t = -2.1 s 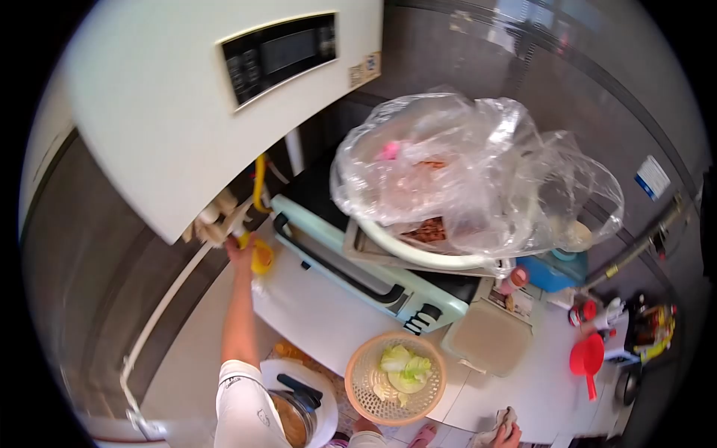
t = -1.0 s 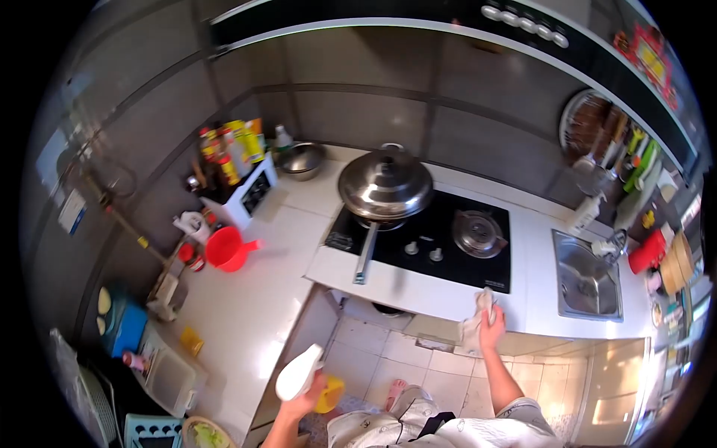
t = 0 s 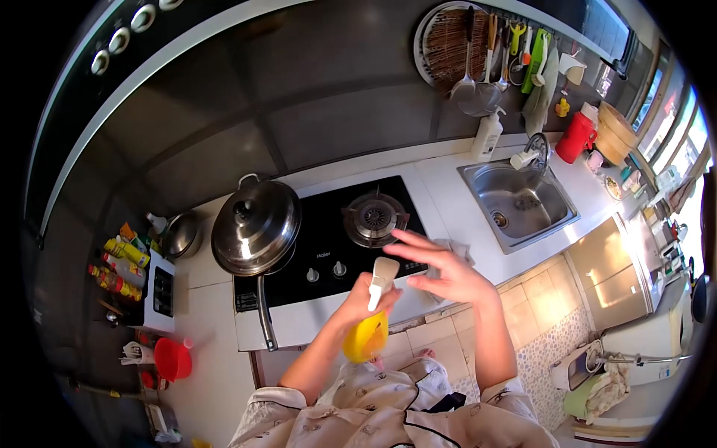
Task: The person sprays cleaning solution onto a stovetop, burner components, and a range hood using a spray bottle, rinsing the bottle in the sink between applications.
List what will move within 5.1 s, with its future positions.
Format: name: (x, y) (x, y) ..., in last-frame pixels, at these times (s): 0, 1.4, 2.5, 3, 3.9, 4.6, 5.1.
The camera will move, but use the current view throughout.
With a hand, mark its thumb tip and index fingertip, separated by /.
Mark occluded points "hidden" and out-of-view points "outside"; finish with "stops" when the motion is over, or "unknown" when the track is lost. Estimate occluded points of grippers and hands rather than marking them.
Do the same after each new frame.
yellow spray bottle: (367, 329) (358, 245) (406, 222) (406, 300) (358, 305) (351, 286) (358, 265)
gray cleaning cloth: (450, 256) (450, 256) (450, 256) (476, 269) stops
black burner grate: (375, 218) (375, 218) (375, 218) (375, 218) (373, 217) (377, 212) (389, 195)
left hand: (401, 295)/(394, 299) (347, 193)/(344, 201) (416, 173)/(409, 177) (406, 247)/(400, 255) (351, 252)/(347, 256) (348, 235)/(342, 234) (354, 211)/(349, 217)
right hand: (407, 276)/(395, 245) (462, 278)/(461, 278) (481, 286)/(485, 275) (477, 286)/(474, 277) (376, 248)/(383, 250) (367, 220)/(375, 223) (411, 187)/(415, 194)

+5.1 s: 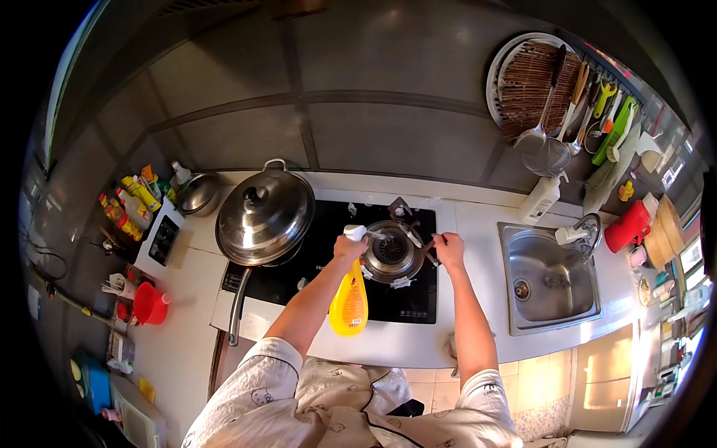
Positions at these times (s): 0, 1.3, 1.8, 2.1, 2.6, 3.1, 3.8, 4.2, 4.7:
yellow spray bottle: (350, 296) (336, 310) (331, 267) (326, 318) (311, 360) (265, 353) (223, 353) (217, 375) (224, 403)
steel wok with lid: (264, 218) (264, 218) (264, 218) (264, 218) (264, 218) (264, 218) (252, 221) (253, 222) (244, 251)
black burner grate: (412, 233) (427, 239) (428, 248) (420, 251) (413, 257) stops
left hand: (366, 238)/(360, 242) (348, 254)/(342, 260) (343, 207)/(337, 216) (353, 268)/(346, 271) (317, 307)/(310, 306) (236, 309)/(238, 311) (219, 308)/(220, 313) (211, 335)/(212, 333) (207, 370)/(210, 371)
right hand: (436, 235)/(438, 243) (436, 255)/(439, 261) (432, 264)/(436, 269) (425, 264)/(429, 269) (414, 285)/(419, 290) (416, 289)/(423, 290) (223, 303)/(237, 304) (237, 296)/(243, 299) (286, 328)/(288, 325)

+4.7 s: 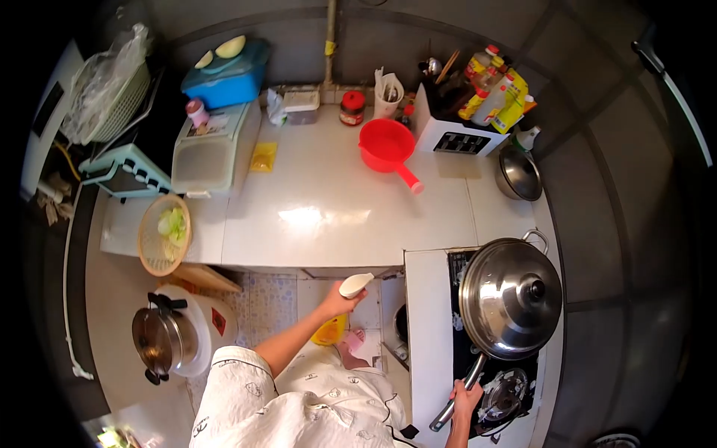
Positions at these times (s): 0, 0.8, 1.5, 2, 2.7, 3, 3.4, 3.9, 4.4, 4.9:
yellow spray bottle: (333, 325) (230, 343) (219, 338) (242, 351) (392, 352) (440, 315) (455, 290) (490, 284) (480, 308) (498, 259)
steel wok with lid: (510, 299) (304, 212) (295, 185) (302, 181) (322, 177) stops
black burner grate: hidden (507, 293) (507, 293) (507, 293) (513, 292) (518, 292) (540, 305) (525, 348) (525, 373) (522, 369)
left hand: (366, 294)/(364, 292) (247, 309)/(247, 306) (231, 312)/(233, 306) (259, 340)/(264, 334) (430, 331)/(430, 326) (486, 288)/(483, 285) (503, 273)/(496, 269) (536, 275)/(528, 270) (525, 318)/(518, 306) (544, 264)/(536, 255)
right hand: (457, 381)/(461, 384) (317, 334)/(321, 335) (288, 286)/(296, 287) (288, 275)/(297, 277) (489, 310)/(497, 315) (506, 306)/(504, 313) (544, 322)/(537, 329) (532, 372)/(522, 379) (524, 398)/(513, 404) (518, 397)/(508, 402)

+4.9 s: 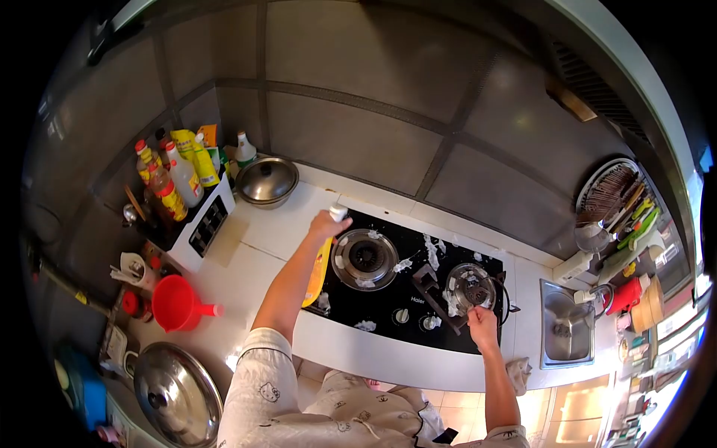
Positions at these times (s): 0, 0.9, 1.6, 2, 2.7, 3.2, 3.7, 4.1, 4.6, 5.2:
yellow spray bottle: (318, 269) (355, 218) (326, 263) (290, 279) (284, 363) (295, 382) (296, 395) (291, 433) outside (321, 402)
black burner grate: (441, 299) (441, 298) (427, 304) (415, 308) (406, 301) (396, 286) (359, 254) (275, 341) (244, 363) (235, 351)
left hand: (349, 222)/(338, 223) (391, 166)/(381, 169) (347, 209)/(333, 213) (303, 228)/(290, 230) (291, 314)/(282, 318) (301, 334)/(295, 337) (297, 347)/(293, 348) (275, 398)/(271, 396) (270, 422)/(270, 421) (309, 372)/(301, 349)
right hand: (471, 309)/(470, 319) (468, 310)/(468, 318) (457, 314)/(457, 322) (447, 313)/(450, 323) (441, 297)/(444, 309) (431, 282)/(434, 294) (398, 255)/(404, 267) (303, 319)/(311, 318) (276, 360)/(274, 359) (287, 348)/(283, 340)

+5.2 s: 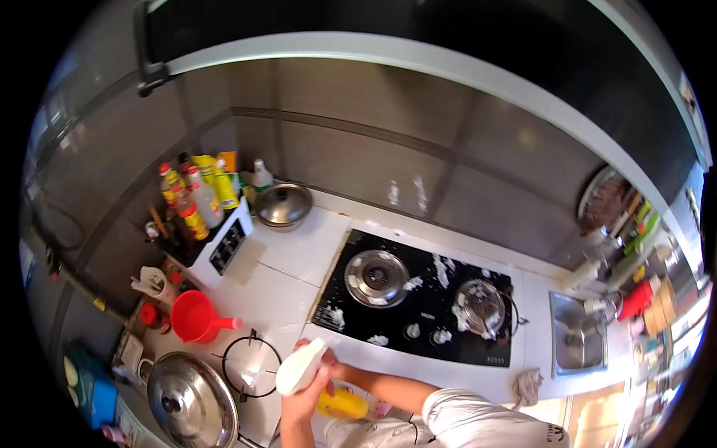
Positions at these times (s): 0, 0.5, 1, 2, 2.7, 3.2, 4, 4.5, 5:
yellow spray bottle: (335, 398) (534, 226) (575, 219) (595, 221) (603, 228) (585, 256) (594, 266) (606, 207) (609, 210)
left hand: (325, 369)/(318, 350) (569, 147)/(555, 136) (614, 148)/(610, 137) (633, 165)/(623, 161) (633, 182)/(625, 176) (606, 205)/(598, 206) (623, 218)/(618, 208) (624, 177)/(627, 169) (625, 178)/(627, 167)
right hand: (303, 358)/(300, 350) (473, 357)/(470, 357) (475, 377)/(470, 377) (479, 380)/(474, 380) (489, 381)/(485, 380) (481, 391)/(477, 389) (487, 405)/(483, 403) (535, 388)/(531, 386) (530, 387)/(527, 385)

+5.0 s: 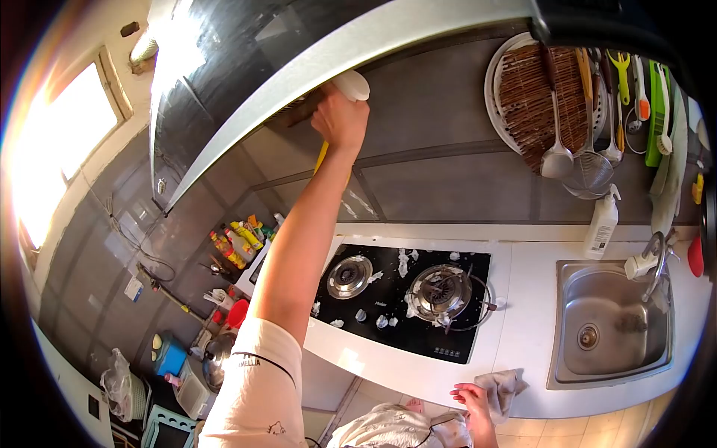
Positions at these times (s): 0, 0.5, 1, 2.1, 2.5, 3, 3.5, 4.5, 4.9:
yellow spray bottle: (323, 153) (351, 186) (355, 186) (331, 149) (344, 177) (333, 238) (301, 302) (284, 276) (250, 216)
left hand: (356, 92)/(335, 88) (348, 106)/(331, 102) (366, 111)/(347, 102) (364, 96)/(354, 97) (348, 103)/(337, 107) (312, 155)/(315, 165) (295, 234)/(299, 234) (270, 225)/(285, 228) (224, 174)/(235, 172)
right hand: (461, 391)/(455, 388) (465, 396)/(459, 393) (468, 400)/(461, 397) (472, 398)/(467, 395) (471, 402)/(466, 399) (466, 408)/(460, 405) (410, 382)/(404, 381) (296, 313)/(309, 300) (358, 339)/(366, 336)

